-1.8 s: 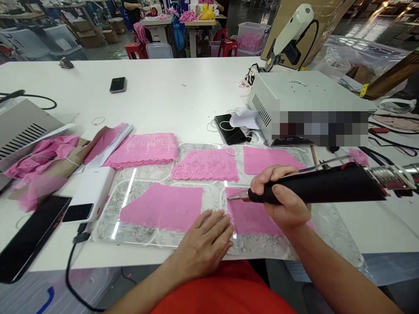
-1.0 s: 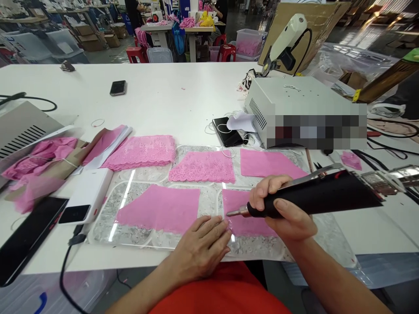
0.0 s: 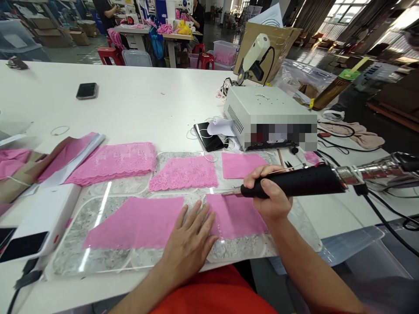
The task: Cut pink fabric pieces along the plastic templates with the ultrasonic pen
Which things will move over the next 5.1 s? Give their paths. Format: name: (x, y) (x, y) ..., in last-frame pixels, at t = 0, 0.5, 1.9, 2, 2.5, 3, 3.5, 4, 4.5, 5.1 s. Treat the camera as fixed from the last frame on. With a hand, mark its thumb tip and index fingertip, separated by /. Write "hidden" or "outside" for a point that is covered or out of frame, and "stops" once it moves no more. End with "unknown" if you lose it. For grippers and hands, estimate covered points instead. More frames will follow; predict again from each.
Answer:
black ultrasonic pen: (301, 181) (325, 187) (342, 195) (358, 202) (355, 208) (362, 213) (366, 219) (401, 240) (407, 246) (406, 246)
left hand: (212, 232)/(216, 215) (211, 230)/(217, 214) (207, 228)/(216, 211) (207, 228)/(217, 211) (208, 227)/(220, 210) (208, 227)/(222, 210) (210, 227)/(223, 210) (209, 228)/(223, 209) (209, 228)/(223, 209) (222, 233)/(239, 226)
right hand: (265, 180)/(266, 177) (290, 182)/(291, 178) (317, 182)/(319, 180) (329, 186)/(332, 183) (332, 195)/(335, 192) (340, 197)/(341, 194) (342, 202)/(344, 200) (374, 218)/(374, 214) (376, 222)/(376, 219) (400, 228)/(406, 223)

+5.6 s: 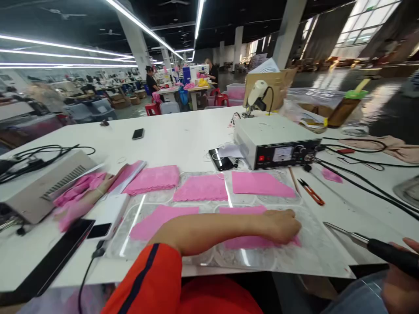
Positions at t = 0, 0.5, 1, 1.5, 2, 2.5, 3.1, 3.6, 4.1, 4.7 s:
black ultrasonic pen: (414, 265) (357, 255) stops
pink layered lace panel: (252, 234) (200, 223) (189, 220) (170, 230) (166, 231) (158, 185) (149, 179) stops
pink layered lace panel: (156, 222) (156, 222) (156, 222) (160, 209) (164, 197) (167, 187) hidden hidden hidden hidden
left hand: (290, 238)/(290, 237) (177, 214)/(183, 213) (155, 215)/(160, 215) (137, 233)/(142, 238) (132, 244)/(136, 243) (127, 178)/(129, 182) (147, 193)/(151, 194) (175, 193)/(175, 200) (174, 190)/(172, 198) (174, 187)/(173, 194)

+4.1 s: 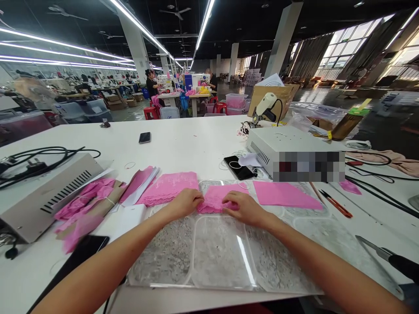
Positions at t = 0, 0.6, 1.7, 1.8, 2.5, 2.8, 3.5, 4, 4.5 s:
pink lace piece: (219, 197) (219, 198) (200, 246) stops
pink lace piece: hidden hidden (226, 198) (226, 198) (226, 198) (227, 198) (225, 199) (228, 194) (286, 186)
left hand: (199, 200)/(198, 208) (199, 197)/(199, 204) (181, 228)/(181, 233) (195, 217)/(196, 218) (197, 208)/(198, 213) (199, 211)/(199, 216) (200, 207)/(201, 208) (235, 204)/(221, 207) (247, 196)/(246, 200)
right hand: (225, 208)/(223, 206) (217, 203)/(215, 201) (225, 223)/(218, 222) (225, 210)/(219, 209) (220, 208)/(216, 207) (214, 212)/(210, 213) (206, 208)/(205, 212) (223, 183)/(224, 184) (299, 178)/(303, 181)

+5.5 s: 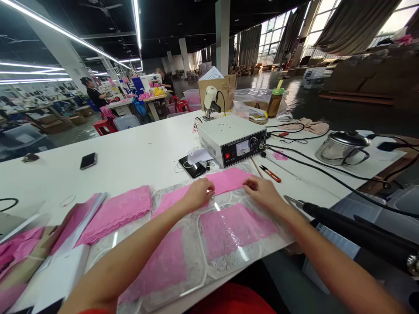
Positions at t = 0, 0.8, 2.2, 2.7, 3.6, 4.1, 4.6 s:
plain pink mesh piece: (227, 181) (229, 179) (237, 219) (233, 221) (226, 221) (229, 219) (230, 219)
plain pink mesh piece: hidden hidden (237, 217) (232, 220) (222, 219) (224, 217) (226, 217)
left hand: (216, 194)/(215, 192) (220, 187)/(219, 183) (239, 250)/(229, 234) (217, 237)/(218, 243) (270, 237)/(263, 234) (263, 229)/(266, 239) (263, 230)/(258, 239)
right hand: (246, 188)/(244, 189) (229, 187)/(228, 185) (266, 223)/(257, 223) (267, 226)/(258, 226) (273, 229)/(265, 223) (276, 229)/(268, 221) (279, 231)/(275, 230)

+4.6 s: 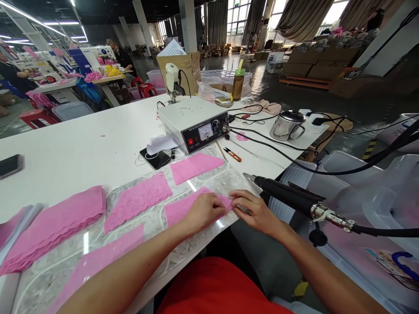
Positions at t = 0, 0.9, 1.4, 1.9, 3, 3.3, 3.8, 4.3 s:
plain pink mesh piece: (189, 207) (200, 214) (190, 223) (190, 223) (171, 224) (191, 216) (197, 204) (197, 204)
plain pink mesh piece: (187, 205) (181, 216) (111, 272) (115, 274) (102, 268) stops
left hand: (222, 210)/(217, 219) (176, 197)/(175, 203) (75, 278)/(80, 284) outside (104, 305)/(117, 279) (163, 255)/(173, 235) (187, 241)/(191, 218) (206, 234)/(208, 210)
right hand: (235, 207)/(231, 208) (211, 221)/(209, 213) (148, 256)/(138, 262) (155, 231)/(154, 233) (178, 237)/(168, 236) (220, 203)/(214, 198) (233, 204)/(224, 197) (238, 204)/(230, 199)

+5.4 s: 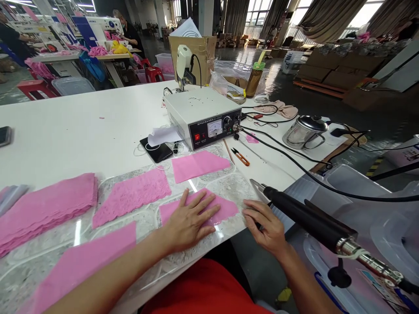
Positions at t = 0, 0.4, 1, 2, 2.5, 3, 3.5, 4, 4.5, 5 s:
black ultrasonic pen: (309, 216) (310, 218) (347, 225) (336, 220) (314, 235) (242, 251) (216, 260) (211, 263) (192, 273) (148, 299)
left hand: (215, 229)/(220, 206) (215, 229)/(220, 206) (217, 231)/(220, 207) (217, 232)/(220, 207) (197, 225)/(205, 212) (151, 261)/(173, 244) (156, 261)/(174, 246) (157, 262)/(175, 247) (106, 293)/(129, 265) outside/(126, 279)
right hand: (249, 217)/(242, 215) (278, 209)/(300, 195) (323, 214)/(307, 204) (303, 213)/(297, 207) (313, 236)/(302, 220) (236, 246)/(225, 232) (207, 261)/(200, 243) (199, 262)/(193, 250) (194, 273)/(188, 251) (150, 294)/(146, 271)

